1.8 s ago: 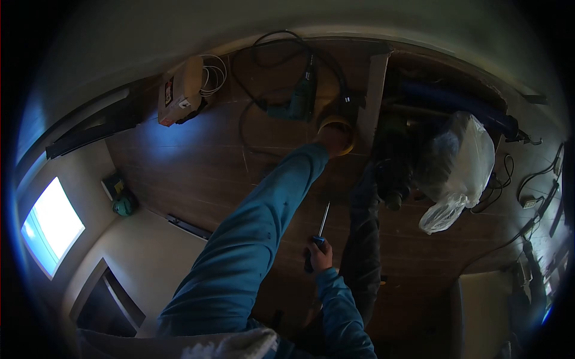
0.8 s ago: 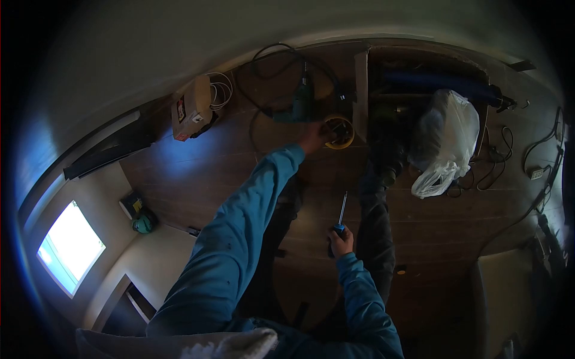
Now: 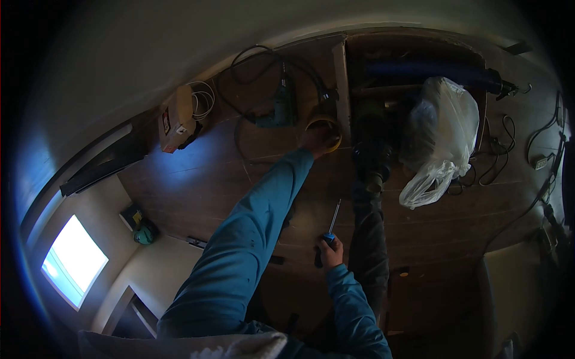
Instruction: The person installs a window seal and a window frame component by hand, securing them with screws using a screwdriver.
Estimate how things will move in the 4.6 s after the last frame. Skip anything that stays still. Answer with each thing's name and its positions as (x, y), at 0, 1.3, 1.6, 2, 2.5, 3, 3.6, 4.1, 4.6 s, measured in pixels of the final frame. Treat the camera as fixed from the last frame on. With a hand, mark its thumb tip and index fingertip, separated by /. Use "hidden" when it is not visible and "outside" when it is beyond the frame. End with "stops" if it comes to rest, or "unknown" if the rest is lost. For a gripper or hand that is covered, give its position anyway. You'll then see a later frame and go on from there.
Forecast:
blue and black screwdriver: (329, 235) hidden hidden hidden outside outside outside outside outside

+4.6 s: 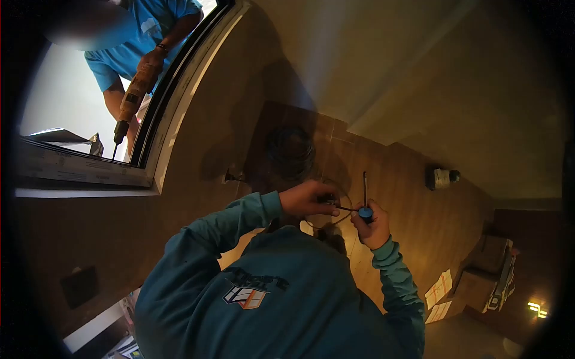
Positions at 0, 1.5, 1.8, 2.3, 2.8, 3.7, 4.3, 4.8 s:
blue and black screwdriver: (366, 212) (348, 147) (347, 145) (293, 169) (277, 154) (266, 47) (248, 26) (219, 50)
long screw with wall plug: (346, 209) hidden hidden (272, 193) (253, 176) (250, 59) (239, 35) hidden
long screw with wall plug: hidden (317, 164) (313, 162) (267, 184) (230, 202) hidden hidden hidden
left hand: (335, 206)/(335, 202) (327, 154)/(327, 162) (320, 153)/(321, 162) (255, 208)/(264, 205) (233, 199)/(238, 197) (199, 33)/(194, 32) (231, 35)/(228, 37) (198, 62)/(200, 62)
right hand: (355, 213)/(357, 211) (344, 157)/(342, 154) (341, 153)/(338, 151) (290, 180)/(287, 176) (273, 165)/(273, 162) (263, 53)/(262, 52) (245, 32)/(243, 33) (223, 56)/(217, 59)

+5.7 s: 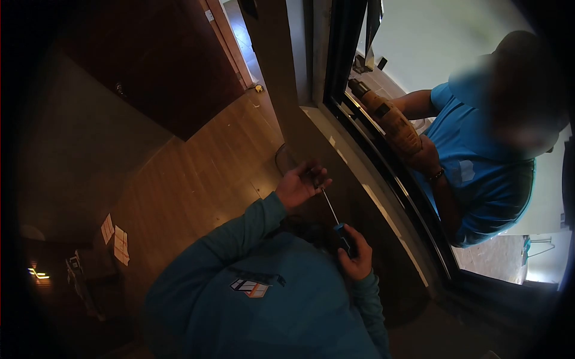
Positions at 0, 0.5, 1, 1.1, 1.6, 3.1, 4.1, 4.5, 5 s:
blue and black screwdriver: (339, 226) (347, 229) (343, 228) (343, 226) (348, 225) (264, 159) (247, 143) (245, 145) (236, 142)
long screw with wall plug: hidden hidden hidden hidden hidden (249, 121) (233, 109) (230, 108) (223, 109)
left hand: (305, 162)/(317, 162) (321, 163)/(335, 161) (319, 163)/(330, 164) (319, 161)/(330, 163) (321, 159)/(332, 163) (250, 123)/(255, 122) (235, 108)/(240, 109) (232, 110)/(239, 111) (222, 109)/(229, 112)
right hand: (344, 250)/(348, 226) (348, 253)/(355, 229) (345, 252)/(353, 229) (345, 250)/(354, 229) (349, 248)/(358, 227) (261, 175)/(272, 162) (247, 160)/(254, 146) (244, 161)/(254, 148) (235, 158)/(245, 143)

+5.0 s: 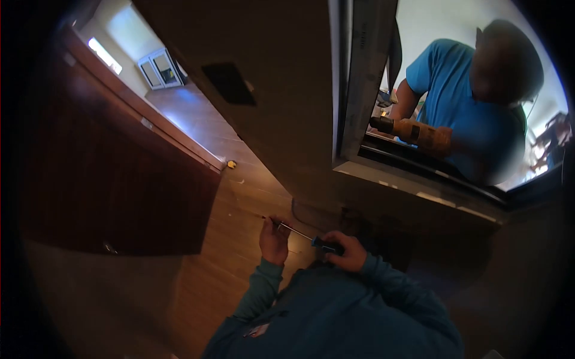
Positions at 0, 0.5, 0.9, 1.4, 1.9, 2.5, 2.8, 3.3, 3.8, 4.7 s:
blue and black screwdriver: (314, 241) (335, 237) (397, 222) (446, 203) (439, 205) (435, 203) (437, 200) (429, 207) (437, 205) (437, 200)
long screw with wall plug: (269, 219) (289, 216) (341, 200) (406, 196) (405, 194) (400, 191) (394, 188) (382, 188) (387, 188) (394, 184)
left hand: (267, 219)/(277, 218) (294, 219)/(302, 218) (355, 207)/(360, 205) (414, 197)/(416, 194) (412, 197)/(414, 195) (407, 192)/(410, 191) (401, 190)/(406, 190) (395, 195)/(401, 194) (400, 194)/(404, 193) (405, 187)/(407, 186)
right hand: (331, 255)/(327, 237) (352, 252)/(346, 236) (415, 235)/(409, 220) (459, 211)/(455, 199) (448, 211)/(445, 200) (444, 210)/(441, 199) (461, 208)/(463, 185) (499, 170)/(510, 142) (453, 212)/(445, 195) (453, 209)/(445, 196)

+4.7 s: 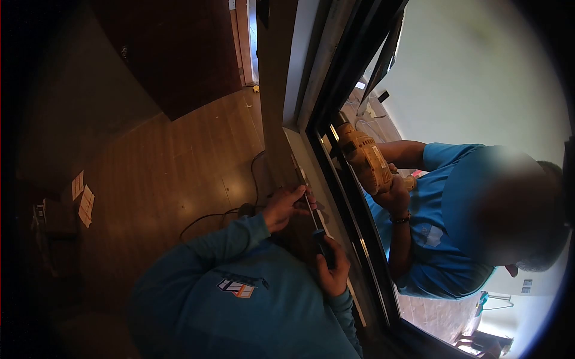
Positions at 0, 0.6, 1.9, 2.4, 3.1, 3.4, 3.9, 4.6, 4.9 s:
blue and black screwdriver: (318, 232) (322, 228) (350, 179) (352, 181) (360, 170) (362, 168) (359, 170) (353, 135) (349, 127)
long screw with wall plug: (299, 175) (303, 170) (333, 118) (332, 120) (334, 119) (336, 121) hidden hidden hidden
left hand: (304, 186)/(310, 192) (307, 181)/(314, 187) (336, 131)/(343, 137) (338, 136)/(344, 143) (339, 129)/(345, 133) (339, 128)/(346, 132) (335, 117)/(342, 118) (336, 115)/(344, 116) (326, 144)/(332, 141)
right hand: (323, 256)/(329, 238) (323, 254)/(332, 235) (351, 206)/(360, 187) (355, 209)/(363, 192) (368, 195)/(370, 177) (375, 191)/(369, 176) (369, 198)/(371, 177) (343, 128)/(346, 124) (342, 125)/(345, 121)

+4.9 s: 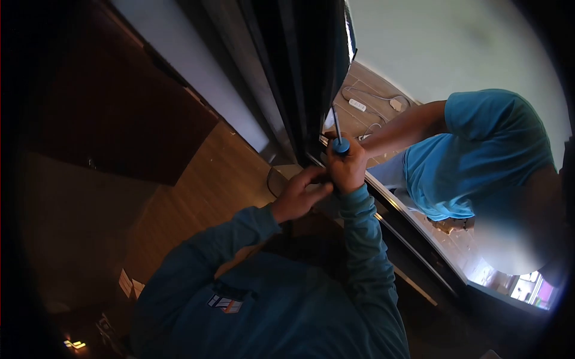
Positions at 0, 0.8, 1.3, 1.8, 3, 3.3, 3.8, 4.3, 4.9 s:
blue and black screwdriver: (341, 144) (375, 187) (374, 200) (377, 206) (374, 203) (371, 199) (374, 207) (355, 188) (366, 197)
long screw with wall plug: hidden (337, 163) hidden hidden (329, 152) (328, 150) (325, 146) hidden hidden
left hand: (326, 182)/(330, 171) (293, 147)/(315, 132) (314, 163)/(317, 162) (328, 160)/(331, 159) (316, 142)/(324, 138) (313, 139)/(320, 135) (312, 134)/(316, 136) (315, 127)/(318, 129) (222, 201)/(223, 196)
right hand: (331, 146)/(332, 138) (368, 176)/(379, 171) (370, 192)/(376, 185) (375, 200)/(380, 193) (373, 200)/(379, 192) (367, 192)/(373, 185) (361, 191)/(378, 197) (350, 178)/(364, 177) (348, 170)/(360, 167)

